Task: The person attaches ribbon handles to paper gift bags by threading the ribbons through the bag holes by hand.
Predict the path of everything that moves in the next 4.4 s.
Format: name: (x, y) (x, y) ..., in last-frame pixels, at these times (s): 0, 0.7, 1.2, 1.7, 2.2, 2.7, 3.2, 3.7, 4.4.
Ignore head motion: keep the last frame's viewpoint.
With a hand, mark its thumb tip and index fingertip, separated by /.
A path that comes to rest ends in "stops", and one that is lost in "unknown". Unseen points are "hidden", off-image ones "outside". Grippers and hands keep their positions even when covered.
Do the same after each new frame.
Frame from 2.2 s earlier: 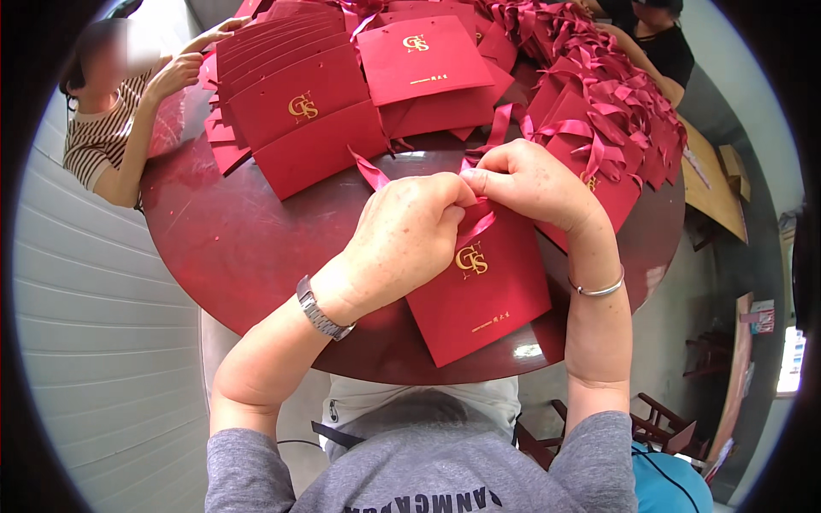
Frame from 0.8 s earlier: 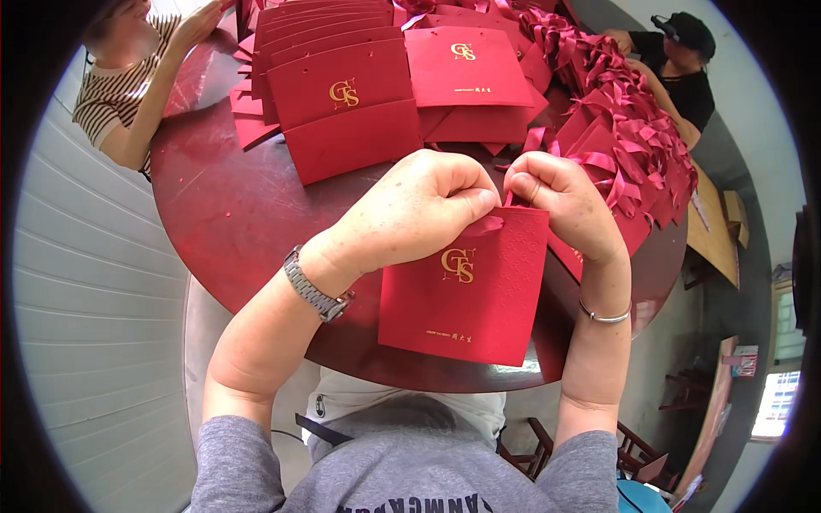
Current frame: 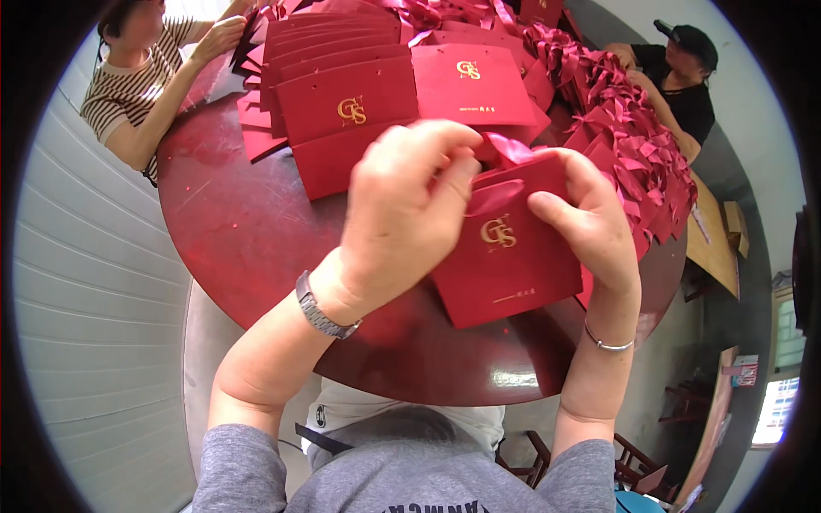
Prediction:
red paper gift bag with ribbon handles: (505, 246) (544, 294) (552, 301) (554, 274) (535, 294) (536, 252) (489, 295) (452, 316) (437, 295)
left hand: (465, 160)/(464, 146) (466, 201)/(477, 136) (451, 225)/(483, 221) (483, 249)/(473, 221) (462, 219)/(475, 218) (481, 162)/(476, 222) (444, 149)/(465, 151) (420, 143)/(432, 140) (408, 186)/(415, 175)
right hand: (533, 198)/(527, 157) (557, 223)/(527, 178) (558, 241)/(539, 212) (570, 209)/(554, 184) (555, 225)/(534, 200) (564, 190)/(547, 162) (500, 234)/(495, 219) (469, 253)/(463, 236) (466, 226)/(451, 197)

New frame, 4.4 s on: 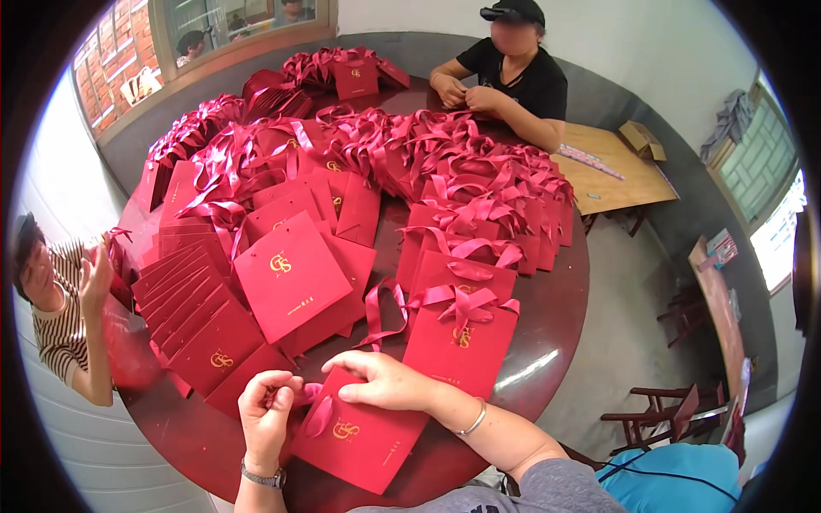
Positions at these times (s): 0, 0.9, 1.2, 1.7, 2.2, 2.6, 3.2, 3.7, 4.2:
red paper gift bag with ribbon handles: (359, 433) (456, 354) (447, 352) (441, 309) (451, 324) stops
left hand: (287, 386)/(287, 375) (371, 423)/(372, 404) (378, 430)/(379, 412) (374, 438)/(380, 417) (375, 452)/(384, 425) (375, 455)/(383, 427) (377, 460)/(382, 430) (385, 462)/(389, 430) (384, 460)/(388, 429)
right hand: (341, 394)/(324, 370) (499, 326)/(519, 301) (478, 318)/(505, 292) (478, 276)/(499, 256) (487, 283)/(514, 256) (485, 277)/(505, 253) (500, 270)/(498, 258) stops

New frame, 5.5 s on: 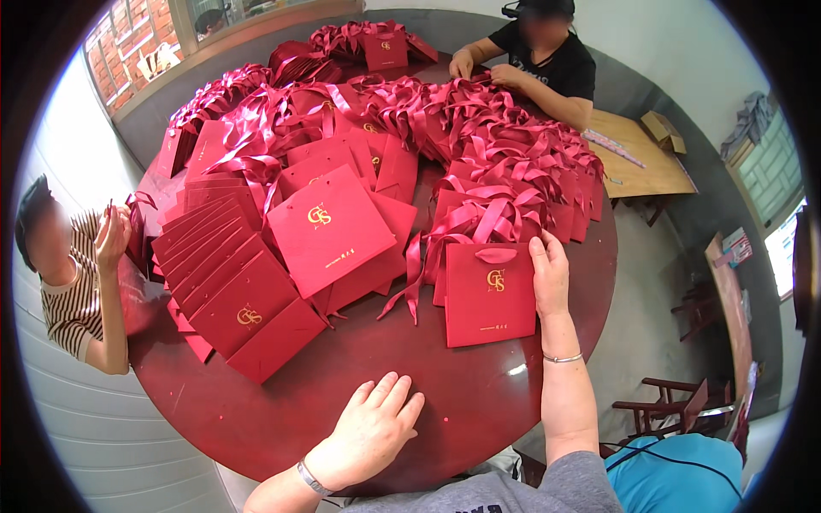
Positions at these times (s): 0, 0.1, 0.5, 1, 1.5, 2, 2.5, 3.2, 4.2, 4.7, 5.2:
left hand: (411, 433)/(420, 398) (411, 433)/(420, 399) (411, 433)/(419, 399) (412, 434)/(421, 400) (416, 430)/(422, 395) (283, 262)/(314, 194) (340, 331)/(343, 285) (198, 468)/(194, 457) (295, 316)/(290, 295) (352, 240)/(315, 187) (340, 211)/(314, 176)
right hand: (534, 239)/(536, 228) (535, 239)/(535, 228) (534, 238)/(535, 228) (536, 239)/(535, 228) (542, 238)/(542, 228) (549, 235)/(548, 227) (545, 229)/(544, 220) (552, 226)/(553, 220) (548, 219)/(549, 209) (536, 217)/(544, 202) (543, 218)/(549, 204)

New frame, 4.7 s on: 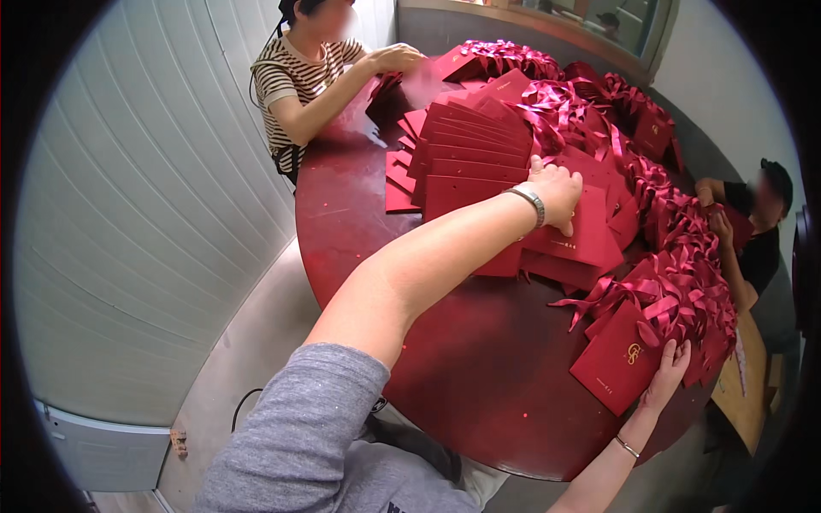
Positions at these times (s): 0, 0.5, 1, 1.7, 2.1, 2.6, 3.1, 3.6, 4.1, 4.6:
red paper gift bag: (570, 228) (571, 228) (615, 182) (506, 379) (518, 363) (507, 363) (512, 341) (505, 333) (484, 360) (503, 360)
pink satin ribbon: (585, 301) (585, 301) (585, 301) (581, 322) (607, 330) (577, 368) (540, 310) (541, 301) (549, 319) (533, 314)
left hand: (567, 241)/(569, 184) (574, 215)/(574, 176) (582, 128)/(577, 113) (535, 347)/(536, 334) (530, 342)/(535, 325) (528, 332)/(531, 317) (519, 308)/(522, 297) (521, 304)/(523, 294) (528, 320)/(523, 313) (522, 303)/(529, 309)
right hand: (675, 340)/(684, 338) (679, 345)/(687, 341) (685, 346)/(690, 343) (596, 302)/(593, 295) (716, 325)/(714, 300) (636, 302)/(630, 291) (545, 315)/(548, 325) (545, 307)/(550, 314) (550, 315)/(555, 303) (535, 324)/(540, 308)

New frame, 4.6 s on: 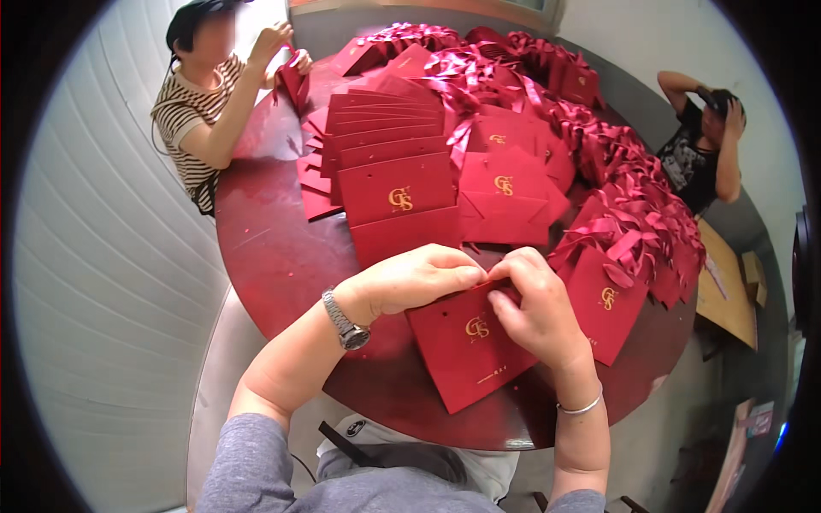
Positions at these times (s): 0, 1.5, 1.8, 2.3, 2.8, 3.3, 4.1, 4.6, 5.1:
red paper gift bag: (477, 344) (475, 341) (477, 339) (486, 340) (495, 329) (484, 303) (469, 266) (490, 311) (496, 327)
pink satin ribbon: (493, 285) (484, 261) (486, 259) (484, 257) (497, 269) (516, 253) (559, 239) (549, 285) (501, 260)
left hand: (478, 276)/(487, 281) (453, 237)/(456, 235) (450, 228)/(455, 229) (460, 234)/(463, 236) (490, 284)/(495, 253) (476, 261)/(480, 238) (444, 228)/(447, 209) (479, 275)/(481, 255) (488, 291)/(496, 267)
right hand: (498, 294)/(498, 276) (511, 295)/(502, 276) (523, 299)/(504, 275) (521, 296)/(508, 275) (529, 277)/(529, 266) (538, 274)/(539, 230) (640, 298)/(633, 277) (655, 322)/(634, 283) (510, 278)/(508, 261)

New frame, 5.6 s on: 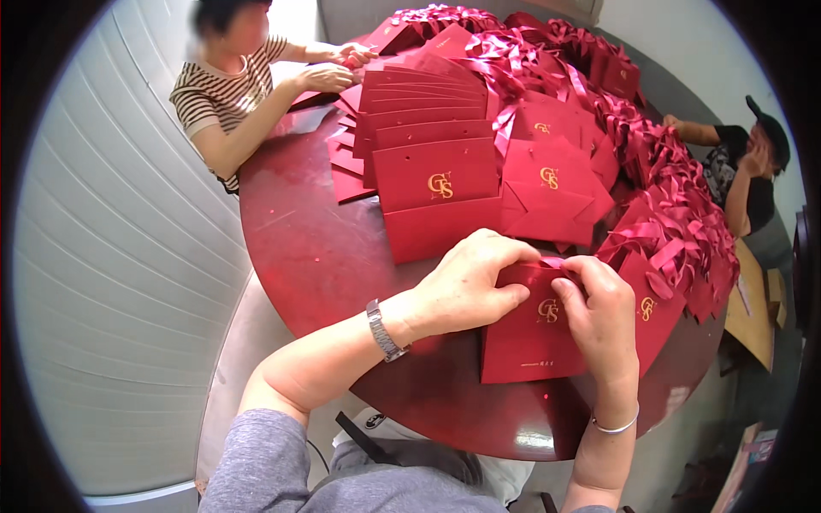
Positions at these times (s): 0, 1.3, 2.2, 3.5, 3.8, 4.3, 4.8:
red paper gift bag: (536, 328) (530, 318) (528, 342) stops
left hand: (517, 288)/(531, 259) (510, 279)/(521, 268) (520, 285)/(527, 268) (524, 290)/(529, 273) (528, 291)/(534, 276) (534, 290)/(539, 272) (509, 295)/(522, 298)
right hand: (562, 282)/(568, 267) (542, 290)/(547, 286) (540, 288)/(544, 290) (547, 292)/(554, 296) (547, 289)/(554, 297) (553, 284)/(560, 293) (529, 309)/(545, 315)

